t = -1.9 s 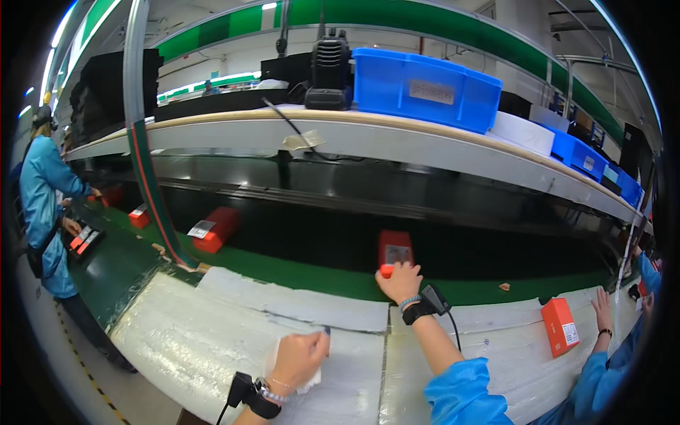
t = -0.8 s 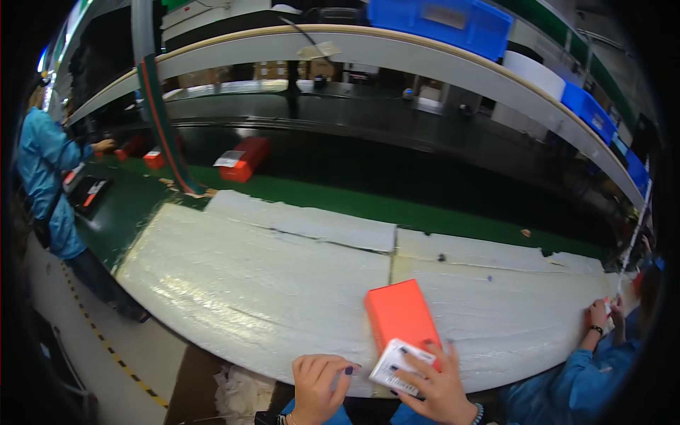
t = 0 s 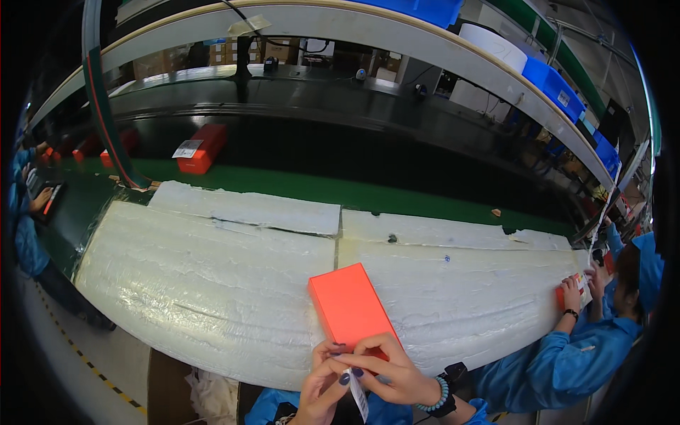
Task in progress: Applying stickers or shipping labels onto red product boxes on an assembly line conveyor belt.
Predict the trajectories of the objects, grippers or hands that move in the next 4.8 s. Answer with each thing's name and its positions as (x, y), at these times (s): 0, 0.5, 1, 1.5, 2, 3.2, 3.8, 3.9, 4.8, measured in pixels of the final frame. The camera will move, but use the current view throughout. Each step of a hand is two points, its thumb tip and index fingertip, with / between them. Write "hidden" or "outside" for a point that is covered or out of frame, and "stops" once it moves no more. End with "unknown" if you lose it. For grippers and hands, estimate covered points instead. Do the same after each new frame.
red product box: (352, 309) (352, 309) (352, 309) (352, 309) (352, 309) (375, 301) (584, 233) (584, 233) hidden
red product box: (201, 149) (201, 149) (201, 149) (201, 149) (201, 149) (201, 149) (201, 149) (201, 149) (338, 212)
white barcode label: (358, 393) (338, 387) (384, 342) (371, 351) (371, 350) hidden hidden hidden hidden
white barcode label: (187, 149) (187, 149) (187, 149) (187, 149) (187, 149) (187, 149) (187, 149) (187, 149) (334, 218)
white backing papers: hidden hidden (322, 394) (337, 396) (337, 394) (252, 268) (294, 245) (293, 242) (255, 241)
left hand: (351, 382)/(356, 377) (333, 371)/(343, 364) (316, 368)/(314, 369) (348, 375)/(341, 377) (350, 375)/(341, 377) (258, 238)/(250, 243) (284, 254)/(291, 232) (278, 254)/(289, 230) (249, 231)/(256, 230)
right hand: (360, 376)/(343, 354) (348, 375)/(325, 356) (399, 329)/(382, 301) (370, 338)/(348, 313) (373, 336)/(352, 317) (351, 369)/(333, 342) (374, 230)/(367, 220) (333, 206)/(329, 185) (336, 252)/(345, 218)

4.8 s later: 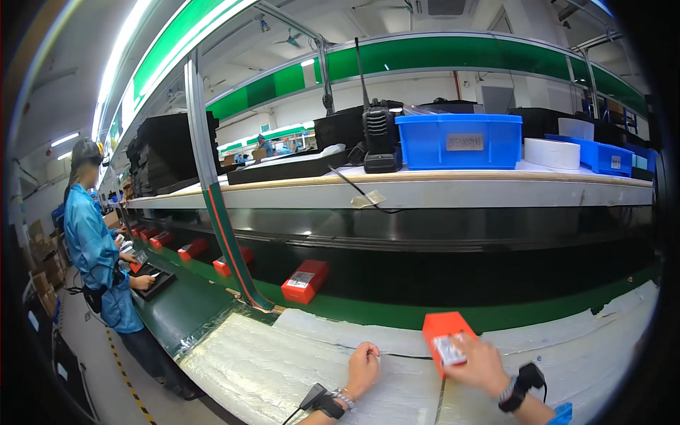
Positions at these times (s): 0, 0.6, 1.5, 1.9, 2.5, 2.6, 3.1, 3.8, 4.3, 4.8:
red product box: (450, 340) (457, 372) (455, 373) (455, 373) (455, 373) (455, 373) (455, 373) (450, 372) (526, 358) (609, 324)
white barcode label: (450, 348) (480, 390) (439, 382) (479, 345) (470, 376) (468, 377) (466, 376) (452, 384) hidden hidden
white backing papers: (374, 361) (383, 379) (400, 412) (404, 383) hidden hidden hidden hidden (404, 398) hidden
left hand: (370, 353)/(376, 353) (426, 370)/(433, 376) (421, 382)/(433, 372) (394, 361)/(402, 366) (438, 411)/(435, 417) (438, 413)/(436, 417) (440, 416)/(438, 419) (439, 413)/(434, 417) (412, 366)/(409, 389) (415, 372)/(410, 395)
right hand: (445, 367)/(453, 340) (463, 402)/(456, 389) (436, 401)/(437, 372) (483, 383)/(485, 371) (461, 381)/(447, 360) (459, 381)/(445, 362) (459, 382)/(446, 366) (456, 392)/(447, 380) (513, 371)/(514, 361) (427, 325)/(435, 300)

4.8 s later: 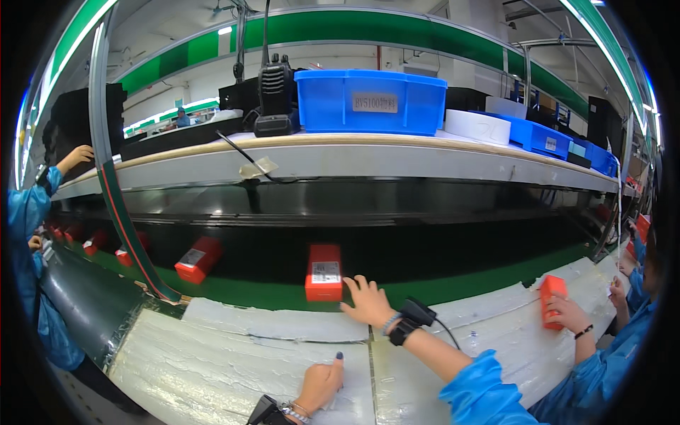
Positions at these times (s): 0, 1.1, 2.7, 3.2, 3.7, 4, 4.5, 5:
red product box: (324, 272) (386, 355) (385, 347) stops
white barcode label: (325, 272) (383, 377) (384, 396) (356, 379) (408, 373) (402, 378) (402, 378) hidden
white backing papers: hidden (332, 403) (331, 418) (333, 413) (357, 420) (363, 424) (364, 424) (341, 419)
left hand: (340, 360)/(340, 384) (350, 369)/(355, 368) (361, 385)/(369, 384) (336, 373)/(356, 372) (377, 394)/(372, 402) (387, 403)/(381, 406) (388, 403)/(383, 407) (361, 380)/(359, 400)
right hand: (344, 306)/(349, 279) (383, 408)/(388, 372) (384, 383)/(366, 367) (393, 392)/(374, 381) (406, 367)/(389, 345) (400, 369)/(383, 350) (399, 370)/(381, 353) (379, 384)/(366, 371)

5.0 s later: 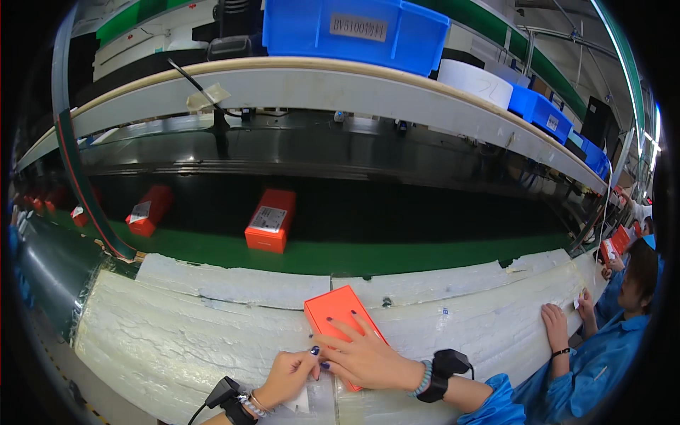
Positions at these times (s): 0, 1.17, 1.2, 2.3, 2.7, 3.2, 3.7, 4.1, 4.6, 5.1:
red product box: (345, 333) (585, 313) (585, 313) hidden hidden hidden hidden hidden hidden hidden
red product box: (271, 219) (317, 215) (319, 216) (348, 340) (348, 340) (348, 340) (348, 340) (348, 340) (377, 334) (515, 298)
white barcode label: (268, 218) (318, 215) (322, 215) (339, 389) (316, 359) (376, 359) (371, 363) (366, 366) (371, 359) (529, 305)
white backing papers: (299, 398) (305, 386) (304, 386) (286, 396) (272, 386) (301, 409) (306, 415) (309, 415) hidden hidden
left hand: (320, 356)/(318, 376) (314, 349)/(322, 369) (312, 345)/(321, 365) (322, 363)/(333, 366) (288, 342)/(301, 340) (344, 376)/(334, 385) (352, 390)/(346, 395) (354, 390)/(349, 397) (345, 390)/(341, 403) (340, 382)/(334, 394)
right hand: (339, 361)/(326, 345) (298, 241)/(319, 233) (303, 241)/(325, 231) (351, 375)/(330, 353) (365, 369)/(346, 344) (368, 352)/(340, 323) (366, 355)/(338, 331) (362, 358)/(339, 338) (373, 356)/(367, 343) (335, 286)/(331, 265)

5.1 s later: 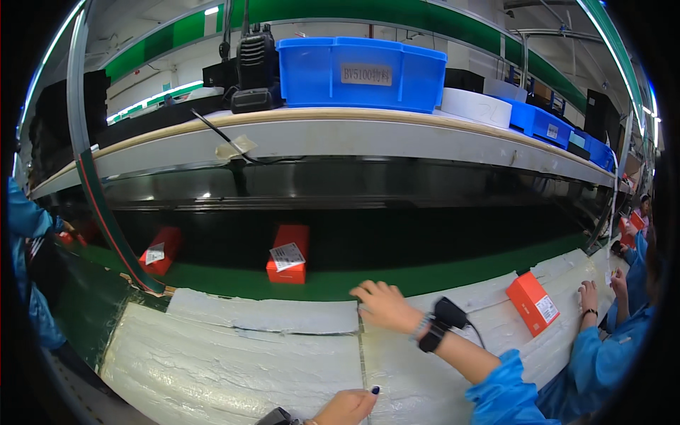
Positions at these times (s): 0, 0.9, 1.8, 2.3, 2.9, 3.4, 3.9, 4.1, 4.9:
red product box: (288, 254) (364, 325) (383, 362) (383, 362) (383, 362) (383, 362) (381, 365) (464, 340) (587, 302)
red product box: (160, 251) (160, 251) (160, 251) (160, 251) (160, 251) (160, 251) (160, 251) (160, 251) (273, 253)
white barcode label: (287, 256) (360, 324) (365, 384) (419, 343) (404, 372) (398, 374) hidden hidden hidden
white barcode label: (154, 253) (154, 253) (154, 253) (154, 253) (154, 253) (154, 253) (154, 253) (154, 253) (270, 253)
white backing papers: hidden (322, 396) (316, 412) (319, 419) outside outside outside (330, 422) (332, 408)
left hand: (374, 397)/(368, 409) (328, 354)/(338, 359) (349, 382)/(359, 372) (361, 391)/(363, 392) (382, 413)/(382, 421) (381, 416)/(383, 422) (379, 411)/(377, 420) (376, 414)/(373, 424) (348, 367)/(345, 376)
right hand: (365, 310)/(360, 292) (368, 369)/(381, 332) (368, 393)/(347, 373) (426, 377)/(403, 360) (394, 382)/(372, 364) (393, 382)/(371, 369) (375, 396)/(367, 382) (451, 354)/(449, 343) (254, 277)/(277, 255)

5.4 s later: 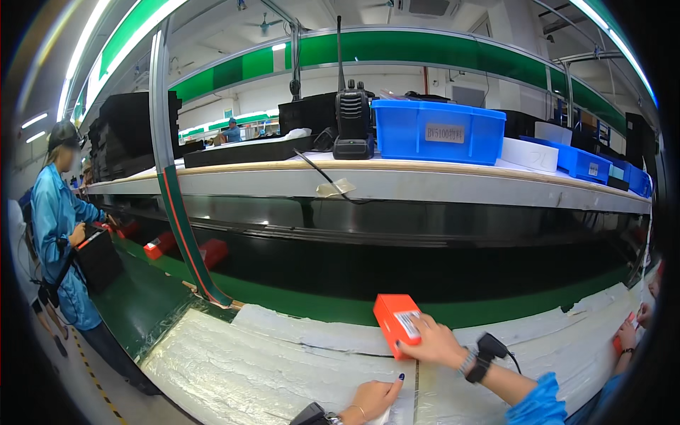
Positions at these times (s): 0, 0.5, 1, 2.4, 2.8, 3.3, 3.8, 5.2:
red product box: (399, 324) (437, 370) (433, 374) (433, 374) (433, 374) (433, 374) (433, 374) (442, 375)
white barcode label: (409, 323) (487, 401) hidden (522, 392) (476, 372) (463, 358) (464, 351) (451, 370)
white backing papers: (379, 416) (382, 406) hidden outside hidden hidden hidden hidden
left hand: (401, 382)/(390, 395) (398, 380)/(399, 384) (401, 407)/(405, 402) outside outside (265, 424)/(266, 420) outside/(420, 413) (378, 398)/(373, 375)
right hand: (401, 347)/(415, 316) (421, 417)/(428, 386) outside/(422, 424) (498, 407)/(503, 391) (467, 384)/(458, 353) (444, 382)/(427, 361) (443, 384)/(426, 364) (432, 396)/(429, 383)

